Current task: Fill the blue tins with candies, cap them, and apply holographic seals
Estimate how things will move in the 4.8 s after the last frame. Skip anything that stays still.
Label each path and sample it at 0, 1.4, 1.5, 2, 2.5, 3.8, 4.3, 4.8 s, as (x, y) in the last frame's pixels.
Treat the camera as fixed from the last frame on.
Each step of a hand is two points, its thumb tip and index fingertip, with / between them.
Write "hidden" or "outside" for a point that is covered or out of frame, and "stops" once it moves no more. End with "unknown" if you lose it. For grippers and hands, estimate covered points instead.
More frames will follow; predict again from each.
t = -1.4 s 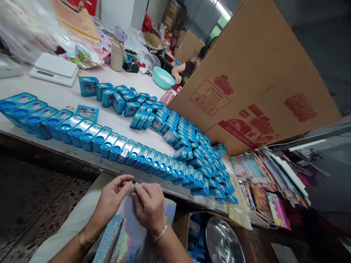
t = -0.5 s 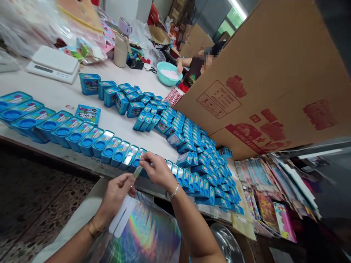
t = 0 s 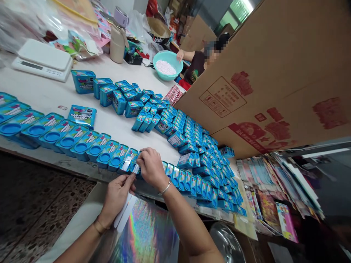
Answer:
holographic sticker sheet: (145, 234) outside (137, 262) (146, 255) (150, 245) outside (154, 260) (158, 250)
holographic seal strip: hidden hidden hidden (153, 212) (146, 180) (144, 169) stops
left hand: (136, 174)/(135, 182) (148, 204)/(145, 195) (148, 203)/(145, 193) (142, 193)/(142, 186) (148, 185)/(145, 192) (153, 217)/(150, 203) unknown
right hand: (139, 160)/(138, 161) (150, 223)/(146, 221) (151, 221)/(146, 220) (165, 198)/(163, 205) (152, 168)/(152, 172) (157, 232)/(157, 226) unknown

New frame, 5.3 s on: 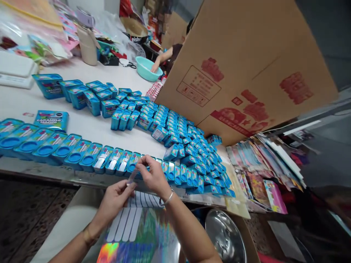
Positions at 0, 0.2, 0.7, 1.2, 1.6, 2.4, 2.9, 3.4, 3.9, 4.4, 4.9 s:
holographic sticker sheet: (140, 235) (140, 235) (140, 235) (129, 262) outside (137, 244) (135, 243) (148, 230) (148, 230) (130, 253) (137, 253)
holographic seal strip: (133, 175) (132, 171) (131, 168) stops
holographic seal strip: hidden hidden hidden hidden hidden hidden (151, 209) (141, 175) (141, 170) stops
left hand: (133, 183)/(135, 188) (133, 178)/(135, 187) (132, 173)/(134, 186) (134, 228)/(133, 228) (139, 217)/(133, 226) (138, 202)/(135, 208) (139, 197)/(139, 196) (141, 181)/(140, 191) (141, 174)/(140, 187) (141, 212)/(134, 219) (145, 211)/(133, 217)
right hand: (139, 164)/(138, 168) (137, 160)/(136, 161) (134, 157)/(135, 153) (138, 232)/(140, 220) (148, 228)/(143, 221) (144, 208)/(143, 206) (155, 197)/(151, 202) (144, 164)/(143, 166) (142, 160)/(142, 154) (153, 220)/(151, 215) (158, 224)/(153, 218)

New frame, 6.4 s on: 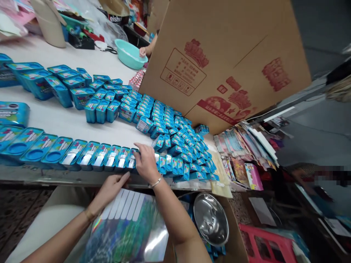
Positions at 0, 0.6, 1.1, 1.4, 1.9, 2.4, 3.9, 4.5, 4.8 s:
holographic sticker sheet: (129, 226) (120, 259) (134, 239) (147, 225) stops
holographic seal strip: hidden hidden (154, 201) (142, 175) (139, 166) stops
holographic seal strip: hidden hidden hidden hidden hidden hidden (149, 177) (147, 168) (148, 167)
left hand: (131, 175)/(129, 187) (133, 210)/(117, 219) (134, 197)/(128, 200) (140, 185)/(140, 181) (140, 172)/(137, 181) (139, 179)/(137, 185) (152, 183)/(152, 188) (151, 172)/(148, 185) (148, 176)/(146, 190)
right hand: (137, 154)/(135, 148) (148, 226)/(144, 213) (158, 195)/(155, 199) (147, 165)/(146, 169) (142, 157)/(141, 158) (148, 156)/(145, 150) (155, 165)/(156, 168) (148, 160)/(148, 158) (155, 157)/(152, 151)

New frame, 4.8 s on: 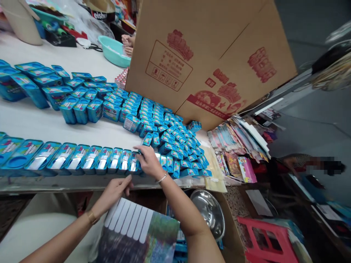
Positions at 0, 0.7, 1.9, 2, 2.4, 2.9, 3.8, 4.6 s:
holographic sticker sheet: (138, 234) (108, 262) (158, 219) (158, 219) (158, 219) outside (133, 260) (148, 245)
holographic seal strip: hidden hidden (144, 171) (144, 168) (142, 166) (157, 169) stops
left hand: (133, 176)/(132, 191) (125, 218)/(106, 222) (147, 173)/(146, 183) (146, 170)/(145, 182) (142, 170)/(140, 185) (129, 225)/(130, 217) (141, 208)/(123, 214) (152, 197)/(138, 211)
right hand: (139, 155)/(135, 149) (152, 236)/(147, 228) (146, 161)/(146, 163) (145, 159)/(144, 160) (142, 158)/(143, 157) (163, 191)/(157, 177) (176, 232)/(171, 225) (187, 216)/(179, 213)

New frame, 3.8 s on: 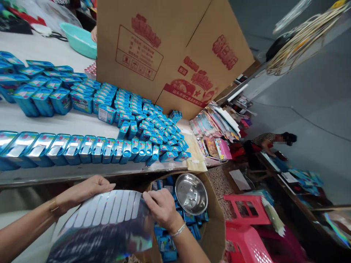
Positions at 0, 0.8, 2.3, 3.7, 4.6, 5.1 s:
holographic sticker sheet: (104, 226) (122, 214) (142, 198) (125, 217) (151, 198) (151, 198)
holographic seal strip: hidden (154, 187) (127, 153) hidden hidden hidden
holographic seal strip: hidden hidden hidden (157, 189) (135, 156) (135, 154)
left hand: (116, 187)/(97, 195) (126, 176)/(112, 190) (127, 160)/(127, 173) (123, 188)/(110, 194) (138, 155)/(140, 165) (138, 154)/(139, 165)
right hand: (151, 202)/(143, 194) (159, 186)/(151, 184) (125, 146)/(124, 143) (163, 186)/(160, 189) (134, 144)/(135, 146) (133, 144)/(133, 143)

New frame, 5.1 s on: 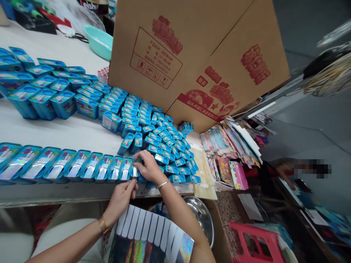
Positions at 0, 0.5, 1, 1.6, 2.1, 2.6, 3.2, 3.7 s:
holographic sticker sheet: (149, 237) (149, 237) (117, 261) (107, 262) (105, 250) (49, 238) stops
left hand: (138, 179)/(138, 191) (131, 189)/(129, 199) (115, 191)/(115, 197) (114, 197)/(112, 202) (66, 200)/(71, 204) unknown
right hand: (134, 164)/(134, 162) (142, 162)/(140, 153) (164, 251)/(166, 225) (168, 252)/(160, 252) (151, 251)/(145, 260) unknown

